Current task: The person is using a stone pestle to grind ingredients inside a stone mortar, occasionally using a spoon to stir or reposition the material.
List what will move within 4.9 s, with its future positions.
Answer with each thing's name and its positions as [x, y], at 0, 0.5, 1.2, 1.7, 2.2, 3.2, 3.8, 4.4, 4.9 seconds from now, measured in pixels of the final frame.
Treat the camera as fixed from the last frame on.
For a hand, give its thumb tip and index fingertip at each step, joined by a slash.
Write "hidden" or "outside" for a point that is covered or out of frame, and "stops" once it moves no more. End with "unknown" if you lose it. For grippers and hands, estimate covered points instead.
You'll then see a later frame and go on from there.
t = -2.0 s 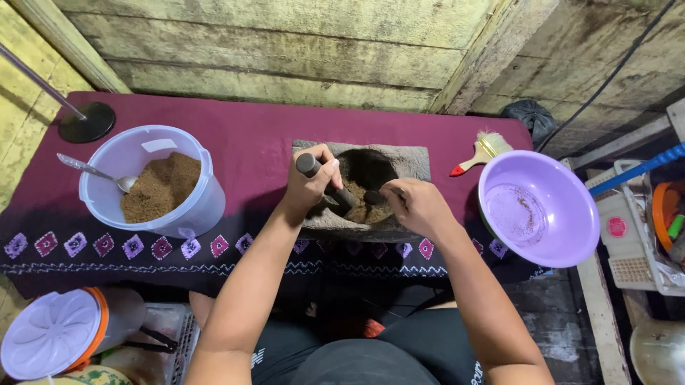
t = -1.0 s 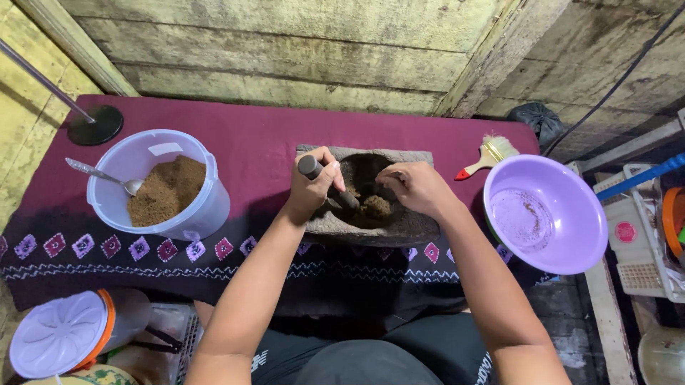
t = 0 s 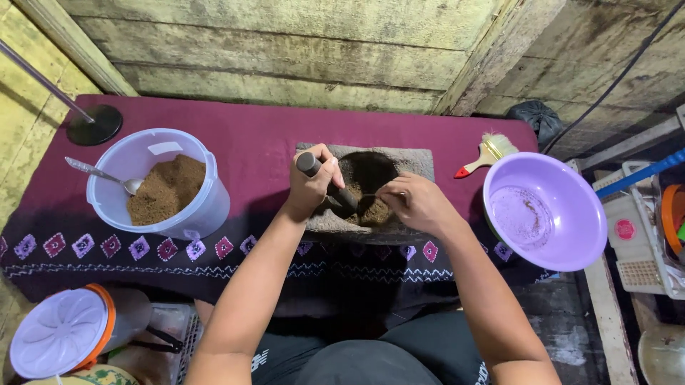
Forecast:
metal spoon: [372, 199] [377, 188] [375, 213] [373, 193] [361, 170] [387, 188] [379, 196] [369, 173] [379, 166]
right hand: [385, 197]/[383, 200] [386, 187]/[386, 190] [377, 210]/[381, 217] [378, 191]/[379, 193] [371, 177]/[368, 179] [393, 184]/[395, 191] [387, 191]/[384, 195] [378, 178]/[371, 175] [387, 165]/[382, 164]

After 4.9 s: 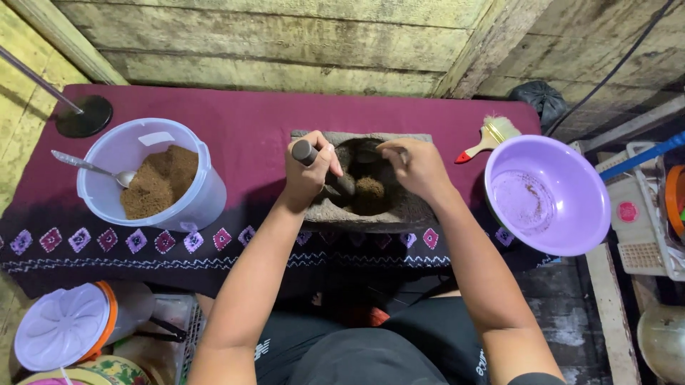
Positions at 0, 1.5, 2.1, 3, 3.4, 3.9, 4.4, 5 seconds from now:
dark gray stone pestle: [326, 171] [328, 173] [328, 174] [338, 179] [341, 182] [341, 192] [345, 191] [346, 188]
metal spoon: [377, 154] [398, 152] [386, 137] stops
left hand: [337, 143]/[335, 167] [338, 146]/[336, 170] [338, 128]/[330, 161] [357, 158]/[340, 165] [357, 154]/[347, 182] [350, 159]/[350, 187] [351, 162]/[349, 179] [361, 158]/[348, 164]
right hand: [385, 152]/[380, 152] [390, 149]/[392, 154] [382, 128]/[384, 134] [383, 132]/[387, 136] stops

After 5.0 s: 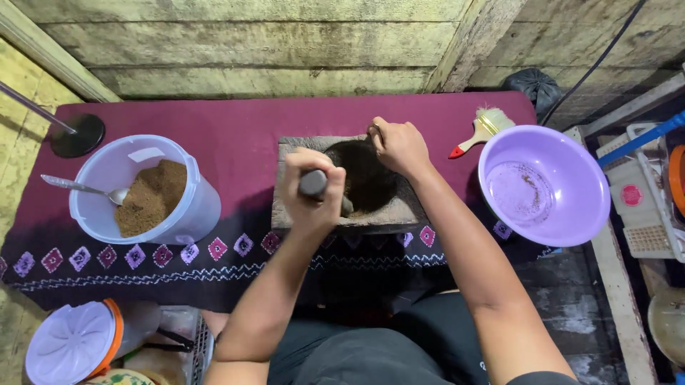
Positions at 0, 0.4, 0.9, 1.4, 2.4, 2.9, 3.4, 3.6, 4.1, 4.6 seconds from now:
left hand: [340, 162]/[328, 169] [328, 166]/[313, 187] [325, 154]/[315, 160] [322, 164]/[321, 170] [339, 162]/[321, 173] [334, 159]/[335, 183] [339, 159]/[340, 180] [338, 157]/[338, 179] [337, 158]/[334, 180] [337, 154]/[318, 163]

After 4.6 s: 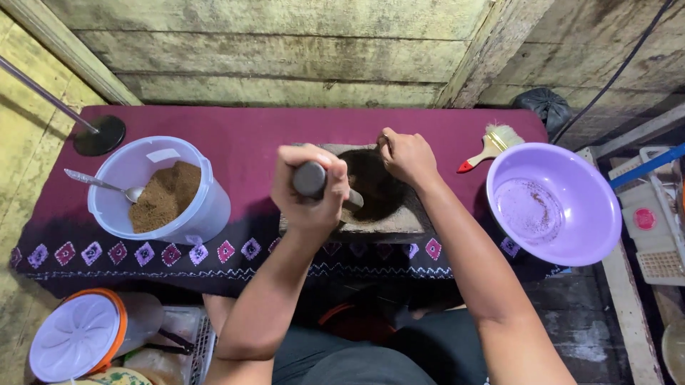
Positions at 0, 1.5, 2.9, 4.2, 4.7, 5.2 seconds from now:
dark gray stone pestle: [330, 188] [341, 202] [332, 207] [332, 207] [321, 205] [327, 193]
left hand: [347, 161]/[328, 169] [364, 177]/[354, 203] [357, 188]/[342, 216] [350, 184]/[342, 208] [333, 182]/[322, 214] [342, 169]/[330, 199]

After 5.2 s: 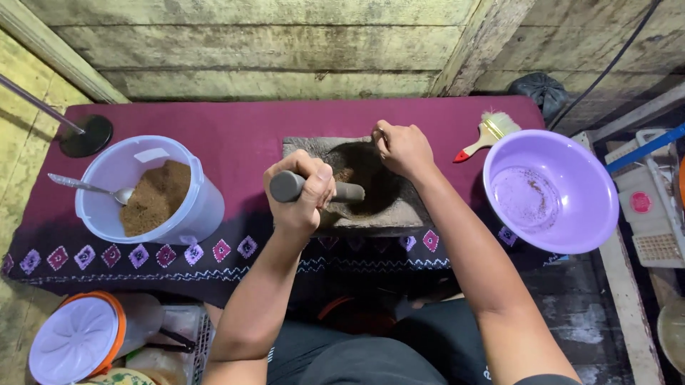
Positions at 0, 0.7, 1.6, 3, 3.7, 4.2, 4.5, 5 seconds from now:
dark gray stone pestle: [319, 189] [324, 192] [343, 172] [329, 122] stops
metal spoon: [380, 140] [380, 140] [378, 140] [400, 122] [376, 152] [366, 158] [367, 162] [370, 163]
left hand: [333, 164]/[322, 195] [344, 167]/[333, 194] [367, 147]/[354, 147] [328, 93]/[329, 97] stops
right hand: [380, 136]/[380, 137] [380, 136]/[379, 136] [380, 137]/[382, 138] [399, 151]/[386, 148] [388, 162]/[380, 159] [373, 160]/[371, 160] [377, 163]/[377, 166] [379, 162]/[375, 161]

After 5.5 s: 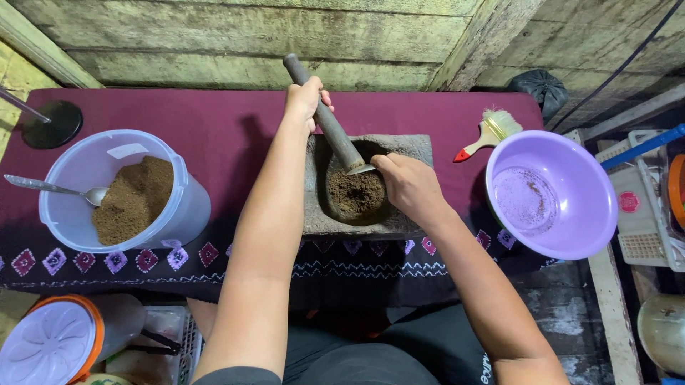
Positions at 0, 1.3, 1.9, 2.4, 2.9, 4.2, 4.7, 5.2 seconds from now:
left hand: [320, 86]/[326, 94] [322, 86]/[321, 88] [324, 87]/[327, 93] [319, 86]/[325, 93] [313, 79]/[312, 81] [317, 87]/[326, 97] [318, 88]/[325, 96] [319, 86]/[323, 90]
right hand: [383, 166]/[377, 165] [393, 160]/[379, 161] [383, 166]/[382, 167] [382, 167]/[380, 172] [385, 172]/[388, 182] [386, 168]/[382, 171] stops

